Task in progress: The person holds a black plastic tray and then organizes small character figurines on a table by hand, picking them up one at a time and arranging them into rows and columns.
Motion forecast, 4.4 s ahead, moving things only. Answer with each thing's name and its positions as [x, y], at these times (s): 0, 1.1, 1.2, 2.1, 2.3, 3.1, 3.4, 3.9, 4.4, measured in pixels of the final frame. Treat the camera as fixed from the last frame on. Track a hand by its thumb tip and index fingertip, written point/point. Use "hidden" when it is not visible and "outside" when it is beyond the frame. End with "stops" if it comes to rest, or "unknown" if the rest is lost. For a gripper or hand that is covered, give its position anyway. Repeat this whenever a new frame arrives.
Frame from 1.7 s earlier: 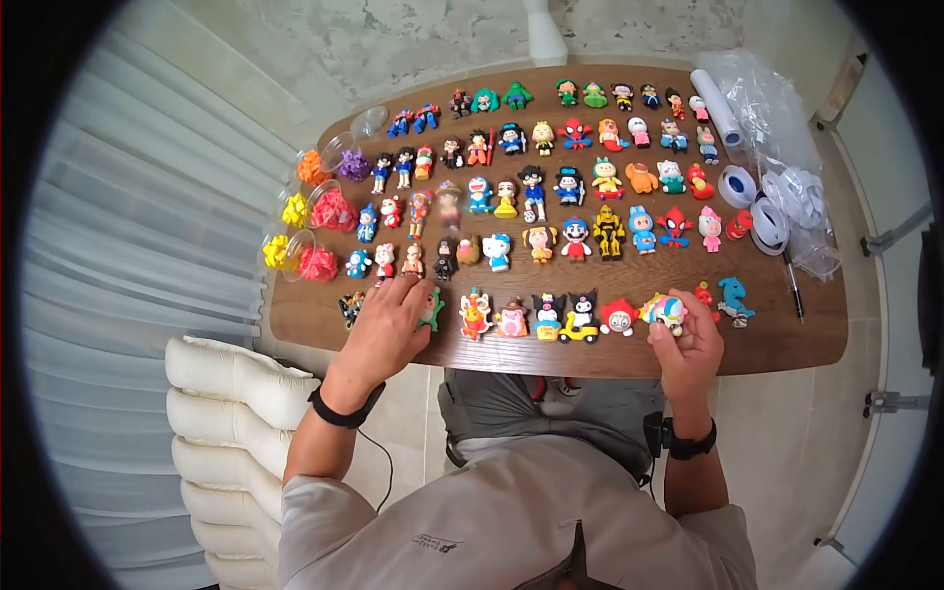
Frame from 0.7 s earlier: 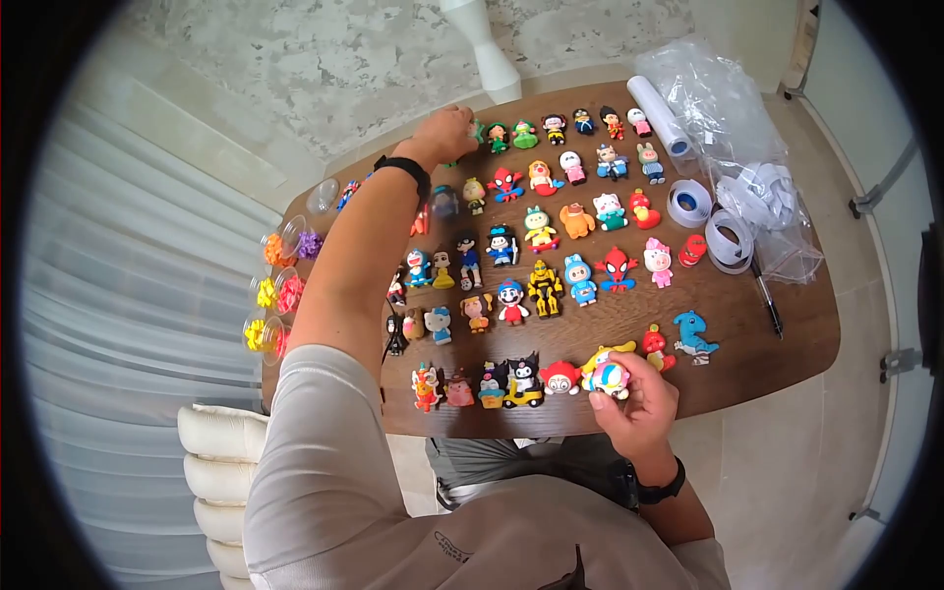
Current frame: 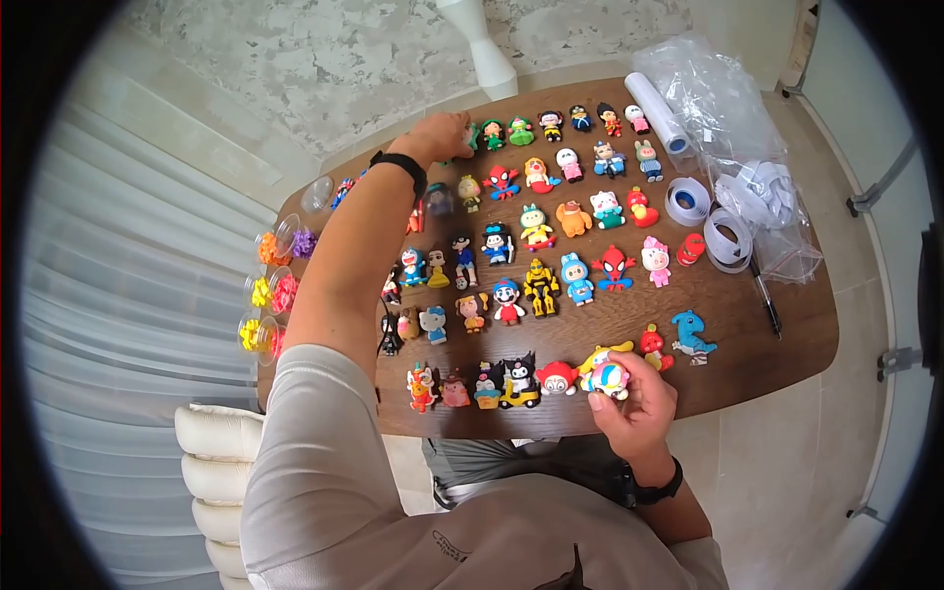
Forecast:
blue, yellow and white big-headed figurine: [608, 379] [578, 409] [575, 412] [397, 392] stops
brown and pink animal figurine: [409, 324] [409, 324] [409, 324] [409, 324] [409, 324] [409, 324] [396, 316] [372, 300] [375, 299]
left hand: [468, 153]/[462, 126] [572, 425]/[591, 393] [544, 432]/[560, 394] [380, 418]/[374, 380] [343, 415]/[325, 378] [366, 376]/[358, 339] [403, 340]/[414, 304] [361, 305]/[368, 295] [374, 316]/[382, 288]
right hand: [590, 395]/[611, 355] [606, 398]/[621, 344] [618, 394]/[627, 343] [613, 376]/[614, 350] [612, 375]/[611, 351] [609, 374]/[608, 352] [614, 376]/[613, 354] [613, 381]/[612, 359] [615, 382]/[612, 363]

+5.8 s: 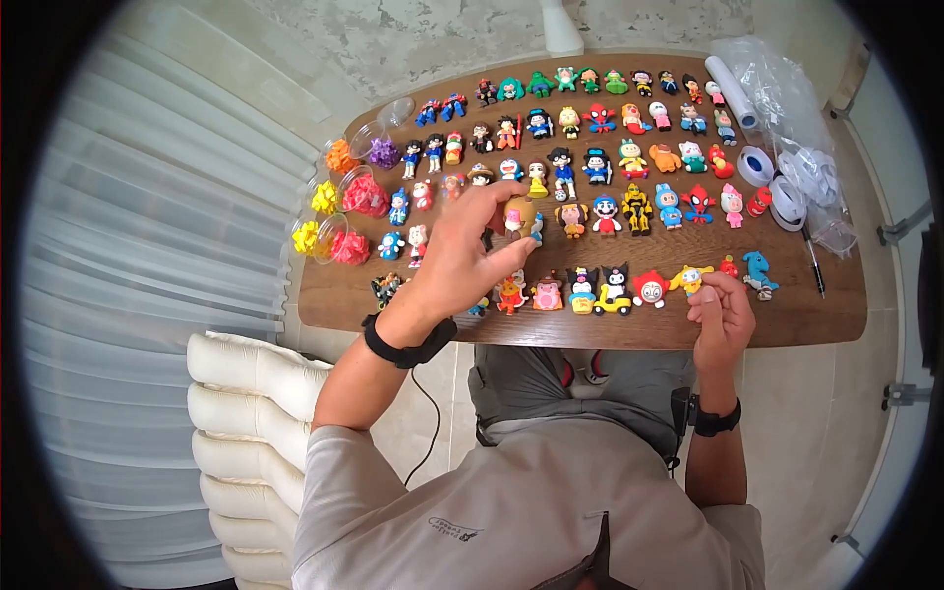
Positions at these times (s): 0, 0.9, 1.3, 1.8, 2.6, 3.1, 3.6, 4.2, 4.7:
brown and pink animal figurine: [519, 215] [501, 213] [508, 223] hidden hidden hidden hidden [504, 228] [504, 228]
yellow and black robot figurine: [636, 208] [636, 208] [636, 208] [636, 208] [636, 208] [636, 208] [636, 208] [621, 215] [604, 223]
left hand: [529, 249]/[521, 194] [498, 229]/[494, 197] [509, 243]/[490, 218] [531, 243]/[524, 206] [569, 238]/[568, 201] [572, 239]/[568, 200] [619, 235]/[622, 187] [636, 235]/[634, 192] [585, 258]/[589, 199]

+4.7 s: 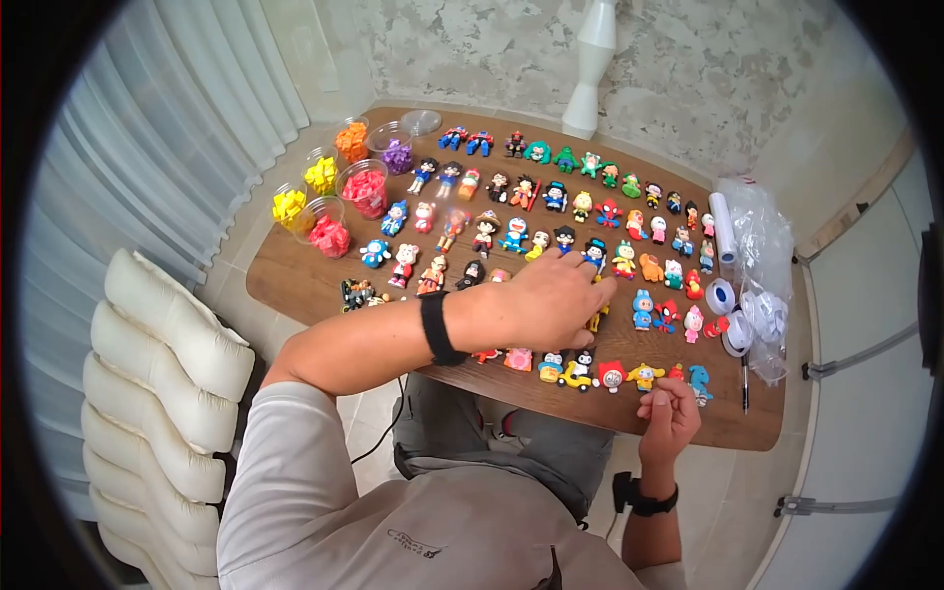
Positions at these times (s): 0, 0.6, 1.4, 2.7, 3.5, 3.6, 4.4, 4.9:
yellow and black robot figurine: [599, 311] [439, 344] [388, 282] [543, 149] stops
teal-haired girl figurine: [537, 152] [537, 152] [531, 150] [696, 260] [689, 389] [685, 390] [703, 384] [673, 438]
left hand: [579, 336]/[599, 288] [425, 376]/[455, 310] [381, 318]/[395, 246] [533, 162]/[549, 131] [545, 162]/[557, 132] [563, 159]/[573, 134] [687, 238]/[696, 228] [653, 428]/[685, 411]
right hand: [661, 390]/[659, 380] [597, 173]/[604, 170] [535, 157]/[536, 143] [694, 278]/[695, 241] [674, 397]/[699, 375] [674, 394]/[698, 376] [694, 386]/[725, 372] [647, 437]/[690, 404]

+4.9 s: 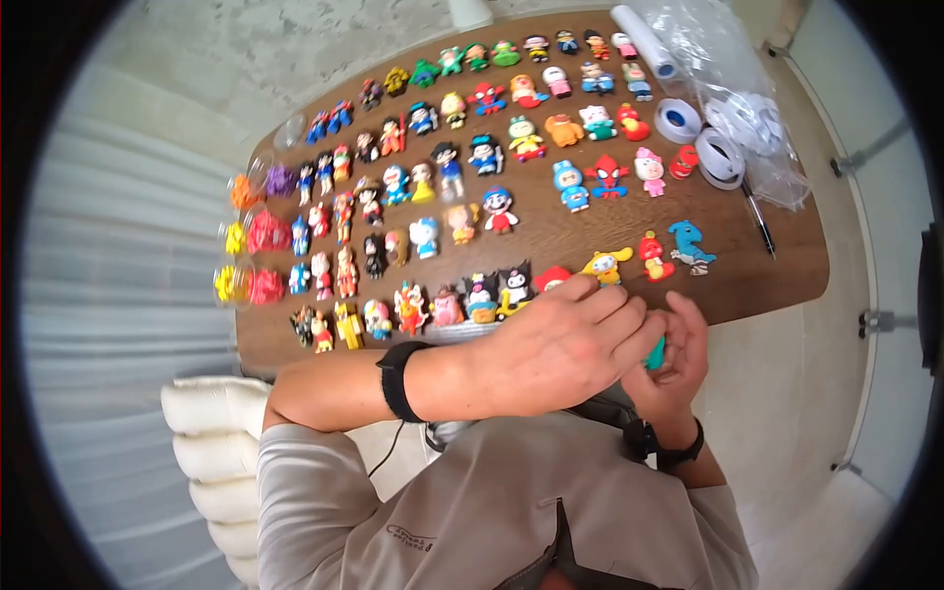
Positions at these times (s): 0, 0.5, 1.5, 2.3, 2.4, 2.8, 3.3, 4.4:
teal-haired girl figurine: [655, 351] [560, 372] [741, 263] [549, 201] [542, 196] stops
left hand: [609, 354]/[648, 318] [530, 414]/[541, 376] [499, 416]/[498, 393] [488, 420]/[485, 400] [483, 420]/[478, 402] [470, 418]/[465, 400] [469, 414]/[464, 396] [428, 386]/[423, 384]
right hand: [623, 354]/[667, 294] [548, 391]/[552, 343] [735, 268]/[751, 245] [537, 213]/[534, 182] [529, 209]/[529, 178] [523, 203]/[527, 177] [564, 204]/[548, 153] [529, 204]/[521, 143]

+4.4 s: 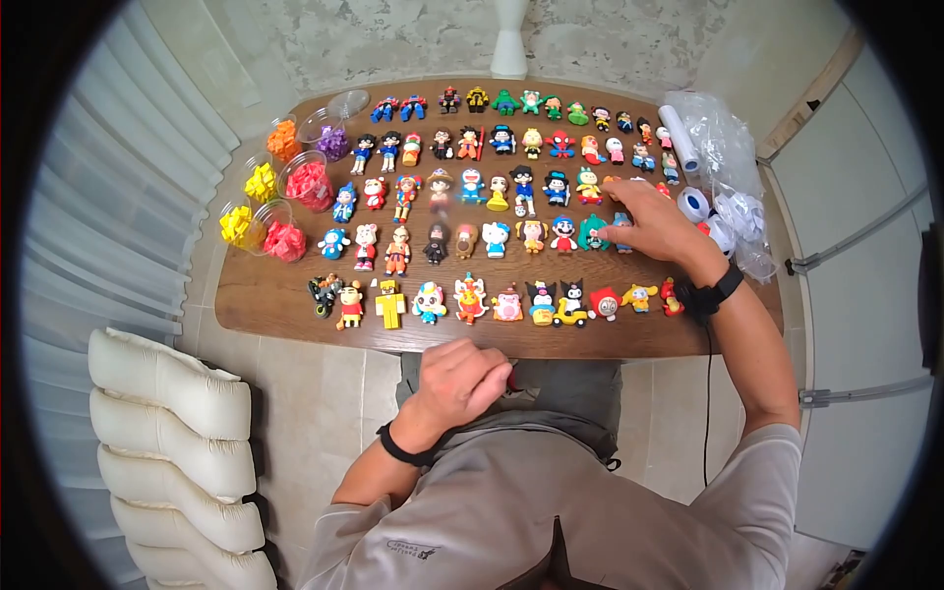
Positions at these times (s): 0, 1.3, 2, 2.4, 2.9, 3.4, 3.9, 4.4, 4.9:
left hand: [505, 365]/[502, 363] [496, 348]/[488, 345] [497, 350]/[490, 346] [435, 322]/[433, 312] [377, 264]/[383, 225] [391, 261]/[396, 228] [392, 261]/[394, 233] [360, 248]/[361, 217] [357, 268]/[356, 233]
right hand: [607, 232]/[608, 187] [571, 193]/[561, 153] [751, 310]/[745, 308] [749, 311]/[738, 313] stops

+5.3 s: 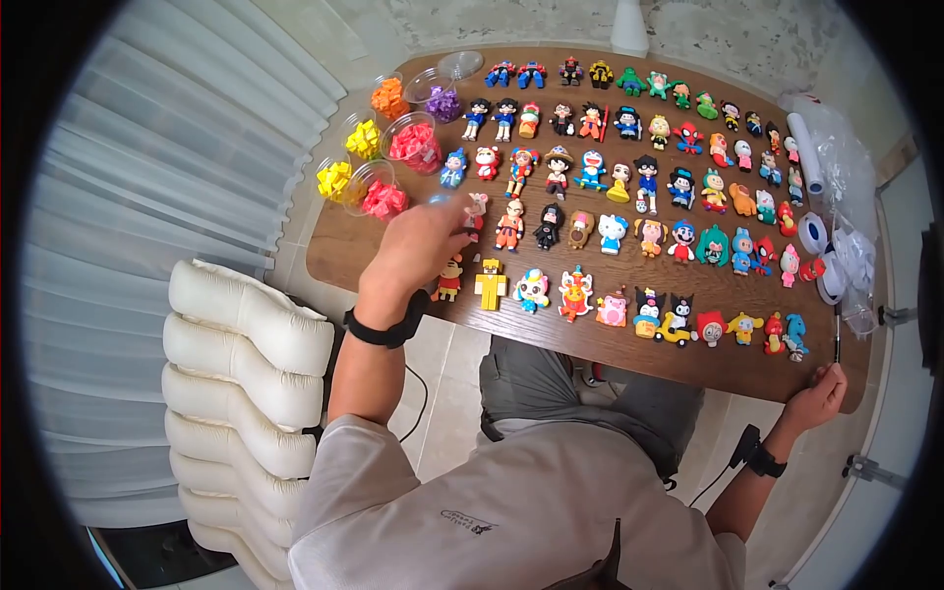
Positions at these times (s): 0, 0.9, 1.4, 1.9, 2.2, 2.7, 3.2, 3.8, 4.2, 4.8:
black and gold figurine: [422, 261] [422, 261] [418, 262] [408, 265] [403, 263] stops
left hand: [461, 230]/[457, 210] [418, 235]/[412, 210] [422, 277]/[403, 244] [416, 274]/[396, 243] [413, 276]/[395, 246] [452, 302]/[446, 257] [452, 298]/[447, 253] [449, 297]/[448, 258] [452, 299]/[454, 257] [457, 298]/[453, 253]

